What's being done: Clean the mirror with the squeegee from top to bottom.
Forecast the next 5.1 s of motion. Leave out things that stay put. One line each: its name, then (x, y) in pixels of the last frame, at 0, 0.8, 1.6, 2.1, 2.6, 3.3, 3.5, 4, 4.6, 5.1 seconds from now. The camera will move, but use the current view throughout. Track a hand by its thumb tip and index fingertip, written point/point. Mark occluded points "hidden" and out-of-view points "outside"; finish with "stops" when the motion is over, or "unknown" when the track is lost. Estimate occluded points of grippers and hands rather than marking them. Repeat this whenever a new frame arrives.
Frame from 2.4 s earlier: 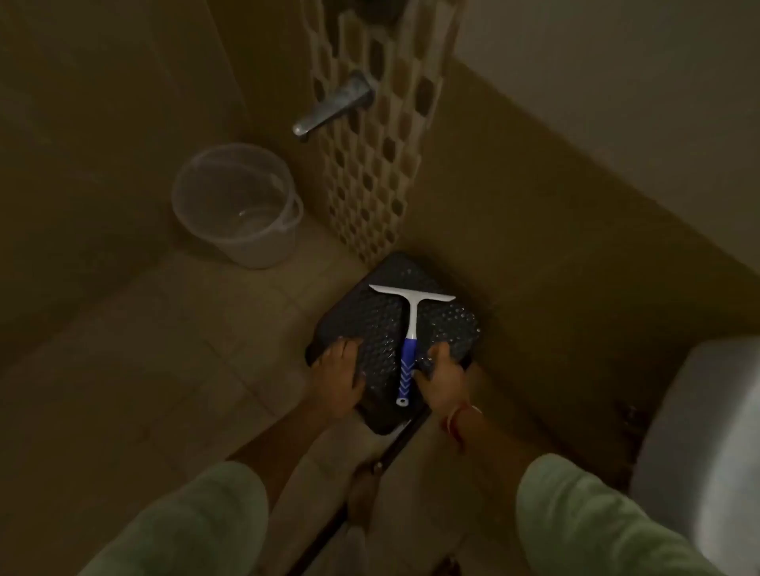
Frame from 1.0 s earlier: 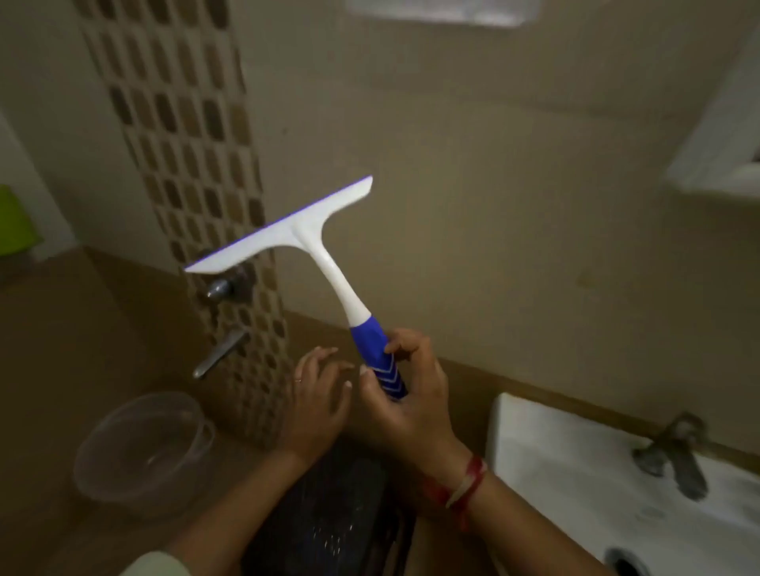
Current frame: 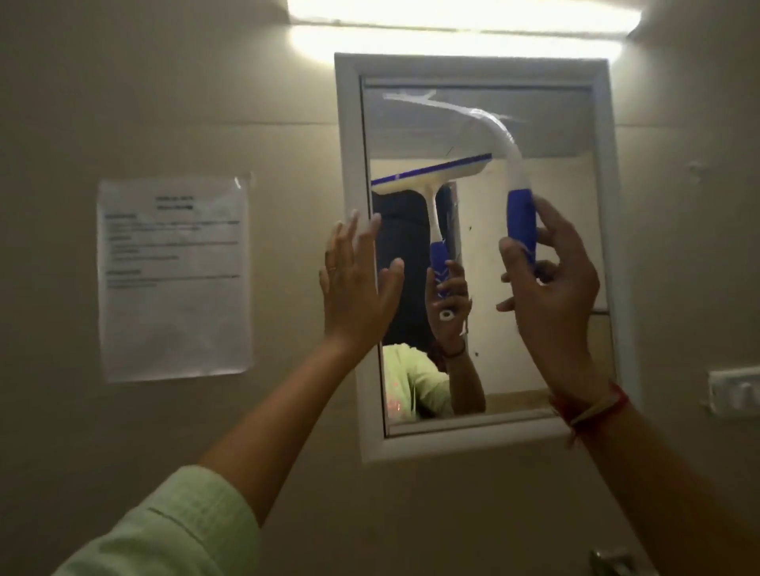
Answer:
white squeegee with blue handle: (517, 172) (463, 128) (472, 162) (476, 192) (478, 225) (470, 210) (469, 258) (471, 265) (474, 319) (475, 329)
left hand: (397, 260)/(375, 219) (359, 234)/(352, 198) (356, 243)/(348, 201) (356, 240)/(350, 202) (359, 240)/(352, 204) (360, 244)/(353, 211) (359, 247)/(353, 211) (357, 252)/(352, 215) (357, 259)/(352, 222) (357, 257)/(352, 222)
right hand: (509, 240)/(541, 196) (453, 182)/(476, 139) (463, 222)/(485, 169) (463, 254)/(489, 203) (463, 290)/(490, 241) (460, 270)/(484, 225) (453, 318)/(478, 276) (459, 324)/(484, 283) (464, 384)/(484, 341) (464, 396)/(484, 351)

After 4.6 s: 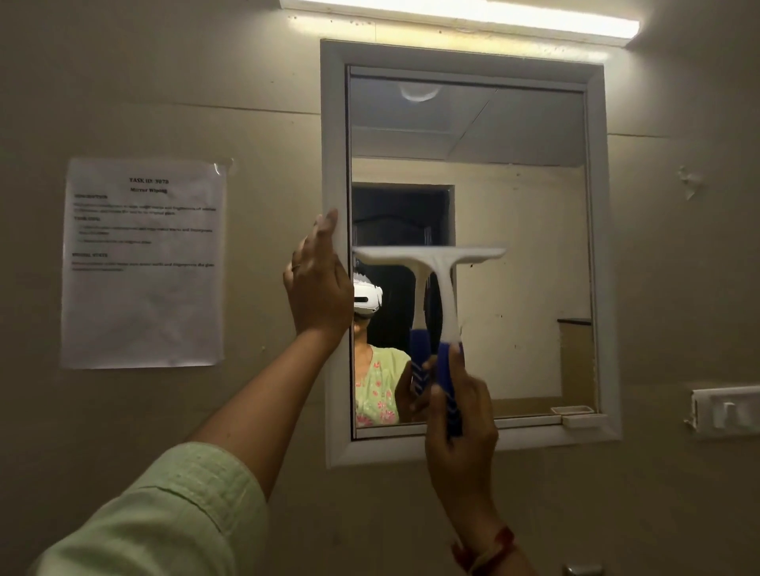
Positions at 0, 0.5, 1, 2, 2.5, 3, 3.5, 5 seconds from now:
white squeegee with blue handle: (449, 321) (449, 332) (449, 359) (449, 395) (451, 403) (450, 394) (452, 404) (453, 455)
left hand: (332, 251)/(329, 213) (332, 249)/(330, 213) (330, 250)/(329, 212) (331, 258)/(328, 222) (329, 258)/(327, 221) (330, 262)/(326, 226) (331, 266)/(328, 232) (326, 266)/(326, 234)
right hand: (433, 388)/(457, 344) (433, 401)/(456, 354) (432, 428)/(452, 383) (430, 467)/(453, 420) (432, 477)/(454, 429) (433, 464)/(455, 421) (441, 479)/(460, 431) (442, 534)/(462, 484)

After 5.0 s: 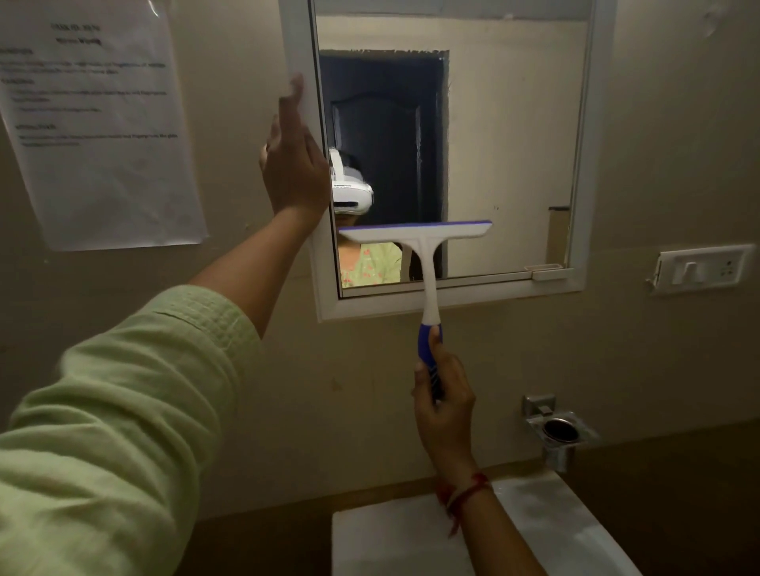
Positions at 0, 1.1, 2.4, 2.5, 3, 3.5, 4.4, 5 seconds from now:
white squeegee with blue handle: (430, 303) (424, 305) (547, 55) (547, 15) outside outside (540, 69) (541, 90)
right hand: (419, 362)/(436, 325) (408, 366)/(426, 329) (527, 138)/(562, 90) (530, 94)/(567, 46) outside (532, 37)/outside (524, 139)/(555, 92) (528, 158)/(558, 109)

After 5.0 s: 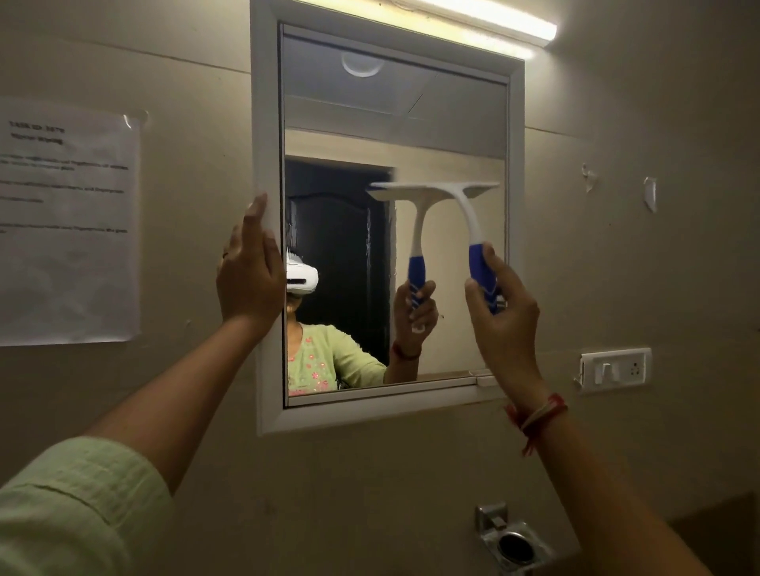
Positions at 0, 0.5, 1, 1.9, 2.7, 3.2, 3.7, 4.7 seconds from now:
white squeegee with blue handle: (475, 229) (471, 267) (474, 302) (468, 368) (471, 364) (471, 398) (471, 422) (459, 437)
left hand: (268, 229)/(261, 194) (267, 230)/(261, 194) (265, 231)/(259, 195) (267, 230)/(262, 197) (266, 231)/(256, 219) (267, 230)/(253, 222) (265, 229)/(252, 223) (263, 232)/(253, 217)
right hand: (468, 282)/(490, 245) (463, 322)/(483, 286) (465, 359)/(487, 319) (460, 432)/(480, 391) (459, 426)/(486, 391) (466, 465)/(484, 422) (463, 493)/(482, 450) (450, 507)/(471, 462)

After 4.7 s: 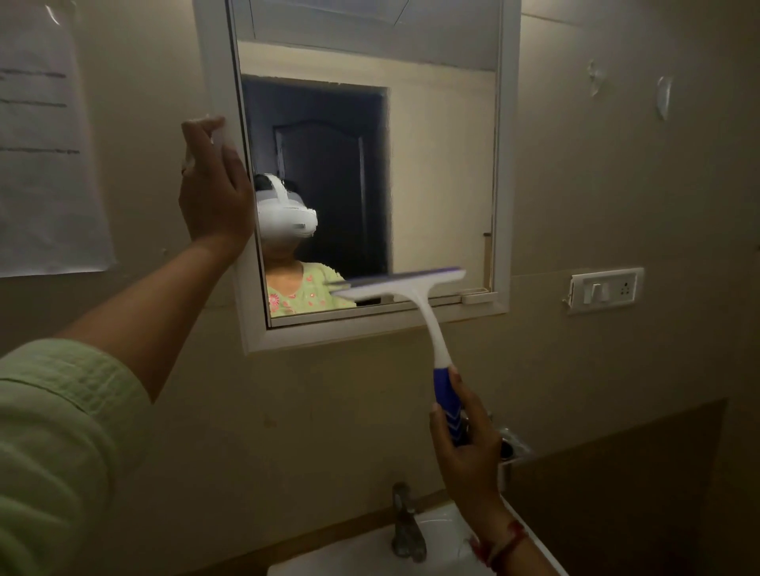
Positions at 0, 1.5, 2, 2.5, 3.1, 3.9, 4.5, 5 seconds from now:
white squeegee with blue handle: (438, 346) (473, 42) (468, 110) (467, 160) (463, 194) (463, 236) (459, 251) (461, 265)
left hand: (220, 139)/(210, 124) (228, 146)/(215, 96) (228, 155)/(217, 107) stops
right hand: (429, 408)/(448, 367) (462, 105)/(488, 60) (457, 169)/(482, 130) (458, 217)/(481, 180) (453, 252)/(472, 217) (450, 292)/(471, 256) (446, 306)/(467, 269) (449, 320)/(472, 281)

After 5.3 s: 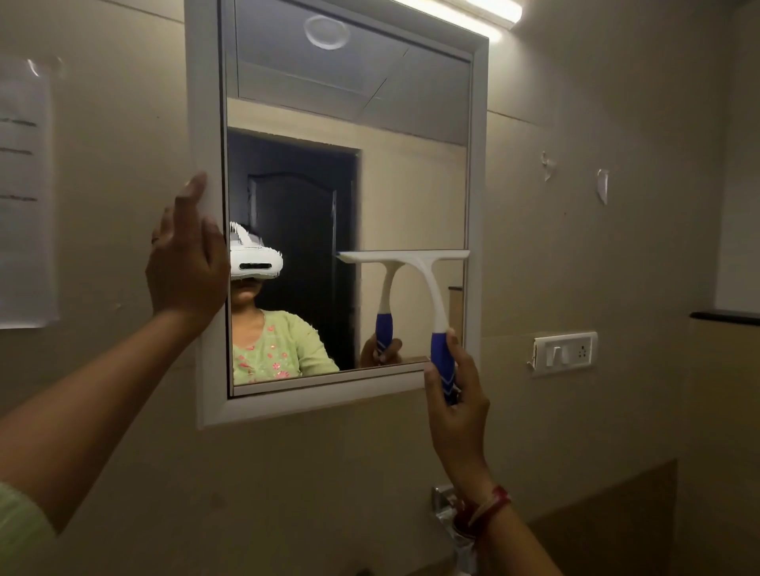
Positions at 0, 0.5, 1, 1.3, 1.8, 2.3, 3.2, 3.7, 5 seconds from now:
white squeegee with blue handle: (439, 314) (437, 311) (438, 339) (434, 358) (435, 342) (444, 375) (439, 416) (441, 434) (352, 85)
right hand: (427, 372)/(449, 334) (424, 367)/(446, 330) (426, 395)/(446, 358) (421, 417)/(443, 381) (423, 400)/(446, 362) (433, 436)/(452, 396) (425, 481)/(448, 436) (430, 499)/(452, 453) (358, 158)/(372, 111)

